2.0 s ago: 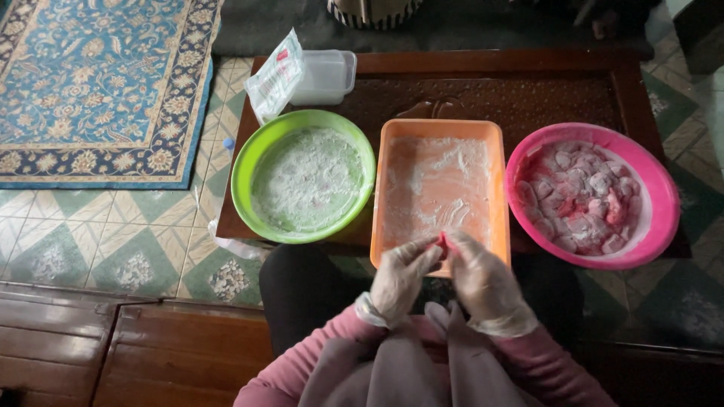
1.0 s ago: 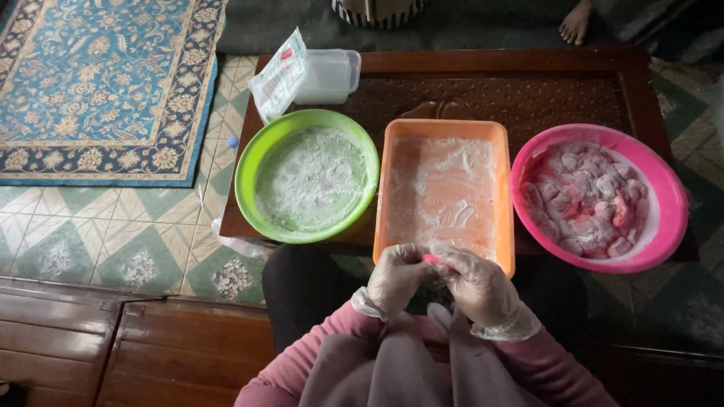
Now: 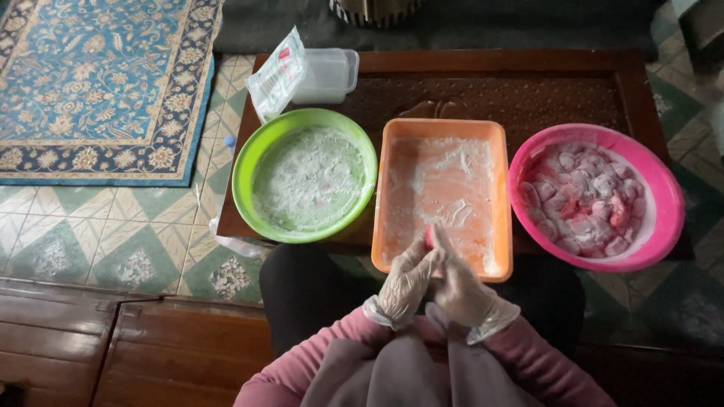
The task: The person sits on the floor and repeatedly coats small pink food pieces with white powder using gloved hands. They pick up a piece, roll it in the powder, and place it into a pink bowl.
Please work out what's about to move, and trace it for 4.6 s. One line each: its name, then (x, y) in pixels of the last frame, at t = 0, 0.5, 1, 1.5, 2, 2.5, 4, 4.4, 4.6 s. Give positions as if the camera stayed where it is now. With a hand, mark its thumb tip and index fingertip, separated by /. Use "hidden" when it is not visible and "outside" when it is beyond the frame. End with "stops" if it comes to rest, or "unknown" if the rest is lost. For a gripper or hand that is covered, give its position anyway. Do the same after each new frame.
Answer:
pink dough piece: (429, 237) (430, 252) (442, 259) (446, 242) (416, 248) (425, 257) (420, 233) (429, 254) (449, 251)
left hand: (447, 248)/(448, 238) (444, 254)/(441, 243) (442, 260)/(448, 260) (429, 237)/(429, 240) (426, 240)/(426, 233) (447, 260)/(454, 257) (423, 233)/(430, 222) (453, 255)/(450, 257) (438, 246)/(418, 221)
right hand: (435, 268)/(433, 228) (425, 270)/(425, 233) (449, 264)/(447, 253) (475, 241)/(482, 230) (433, 262)/(420, 238) (428, 263)/(423, 251) (447, 253)/(455, 212) (427, 254)/(425, 236) (432, 255)/(438, 238)

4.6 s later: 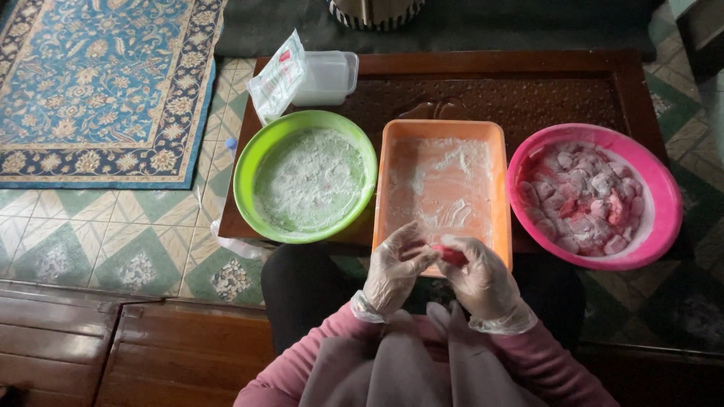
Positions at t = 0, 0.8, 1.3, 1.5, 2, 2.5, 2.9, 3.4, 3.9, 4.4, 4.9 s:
pink dough piece: (449, 254) (441, 251) (426, 239) (422, 244) (427, 257) (440, 256) (437, 242) (415, 237) (426, 253) (442, 255) (437, 243)
left hand: (439, 250)/(419, 225) (421, 242)/(419, 238) (438, 248)/(435, 251) (428, 242)/(430, 237) (444, 258)/(443, 256) (422, 250)/(424, 247) (406, 232)/(410, 234) (434, 250)/(426, 222) (446, 252)/(449, 250) (423, 250)/(425, 247) (448, 250)/(443, 232)
right hand: (433, 259)/(439, 242) (463, 256)/(471, 243) (434, 271)/(431, 233) (451, 256)/(439, 241) (427, 257)/(426, 246) (464, 264)/(465, 249) (470, 244)/(471, 234) (425, 284)/(435, 221) (426, 261)/(425, 242) (463, 259)/(467, 249) (436, 244)/(435, 233)

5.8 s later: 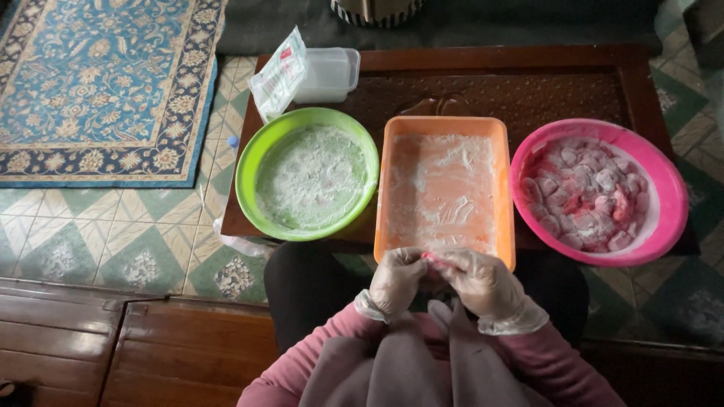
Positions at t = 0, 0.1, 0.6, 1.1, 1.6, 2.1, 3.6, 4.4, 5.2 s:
pink dough piece: (431, 259) (434, 263) (442, 249) (425, 242) (431, 247) (439, 257) (436, 255) (443, 257) (421, 240)
left hand: (437, 259)/(442, 259) (439, 262)/(442, 262) (416, 239)/(423, 242) (441, 249)/(441, 240) (423, 242)/(433, 236) (441, 256)/(440, 255) (439, 251)/(444, 248) (422, 250)/(423, 251) (443, 247)/(434, 228)
right hand: (429, 264)/(431, 255) (443, 264)/(441, 259) (466, 248)/(470, 239) (425, 283)/(424, 234) (429, 265)/(441, 225) (437, 267)/(434, 252) (433, 262)/(435, 235) (462, 264)/(467, 252) (441, 274)/(430, 229)

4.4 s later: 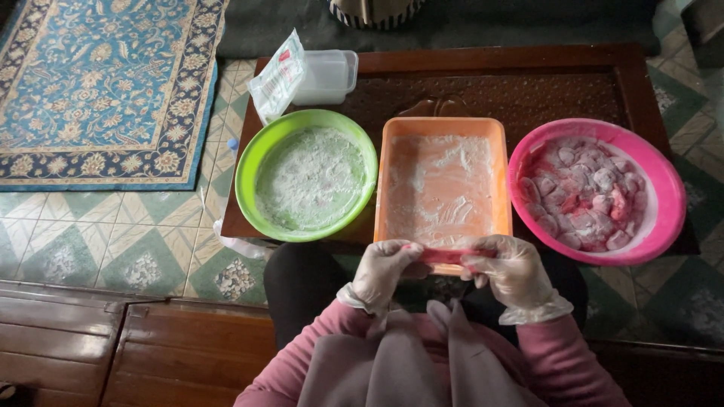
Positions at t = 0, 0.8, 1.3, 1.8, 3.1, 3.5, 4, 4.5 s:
pink dough piece: (445, 256) (422, 239) (433, 254) (442, 257) (425, 236) (431, 258) (449, 255) (442, 240)
left hand: (424, 249)/(425, 249) (444, 246)/(435, 227) (448, 258)/(448, 253) (433, 253)/(430, 253) (420, 233)/(428, 226) (437, 258)/(443, 257) (423, 246)/(430, 245) (449, 255)/(452, 228)
right hand: (464, 263)/(469, 251) (442, 273)/(431, 228) (430, 263)/(427, 234) (452, 260)/(451, 254) (460, 253)/(480, 200) (432, 260)/(429, 254) (482, 259)/(481, 248) (450, 263)/(450, 229)

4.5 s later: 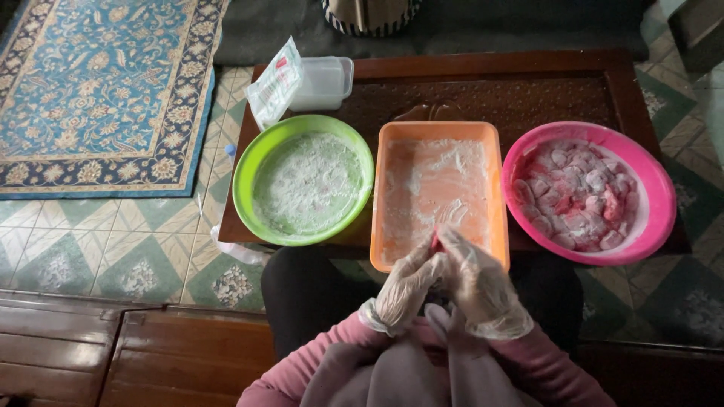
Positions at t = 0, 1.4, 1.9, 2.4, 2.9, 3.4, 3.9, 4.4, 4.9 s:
pink dough piece: (437, 242) (442, 266) (444, 243) (421, 240) (428, 263) (436, 264) (446, 234) (419, 232) (427, 264)
left hand: (443, 256)/(447, 229) (428, 259)/(428, 255) (419, 235)/(422, 236) (449, 255)/(434, 226) (448, 266)/(445, 263) (424, 259)/(423, 255) (429, 238)/(428, 228) (421, 234)/(425, 222) (433, 269)/(435, 271)
right hand: (445, 265)/(444, 231) (466, 273)/(468, 258) (468, 248)/(472, 233) (435, 286)/(423, 228) (414, 276)/(422, 254) (459, 276)/(455, 258) (449, 239)/(458, 225) (456, 272)/(446, 228) (433, 276)/(429, 258)

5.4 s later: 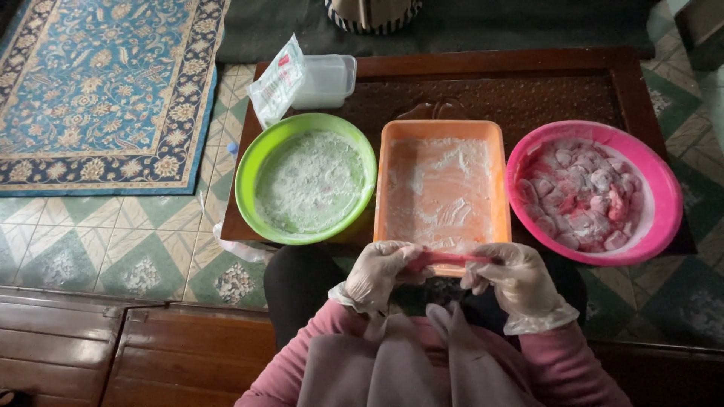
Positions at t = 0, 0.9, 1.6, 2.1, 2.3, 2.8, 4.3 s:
pink dough piece: (446, 259) (430, 246) (444, 265) (447, 245) (437, 231) (435, 253) (428, 240)
left hand: (423, 248)/(427, 252) (435, 247)/(439, 237) (441, 267)/(438, 266) (412, 232)/(420, 234) (452, 252)/(448, 227) (444, 247)/(446, 245) (442, 250)/(443, 239)
right hand: (470, 268)/(469, 254) (438, 269)/(445, 230) (450, 274)/(453, 259) (474, 257)/(473, 240) (432, 260)/(443, 234) (438, 261)/(441, 237) (448, 292)/(452, 217)

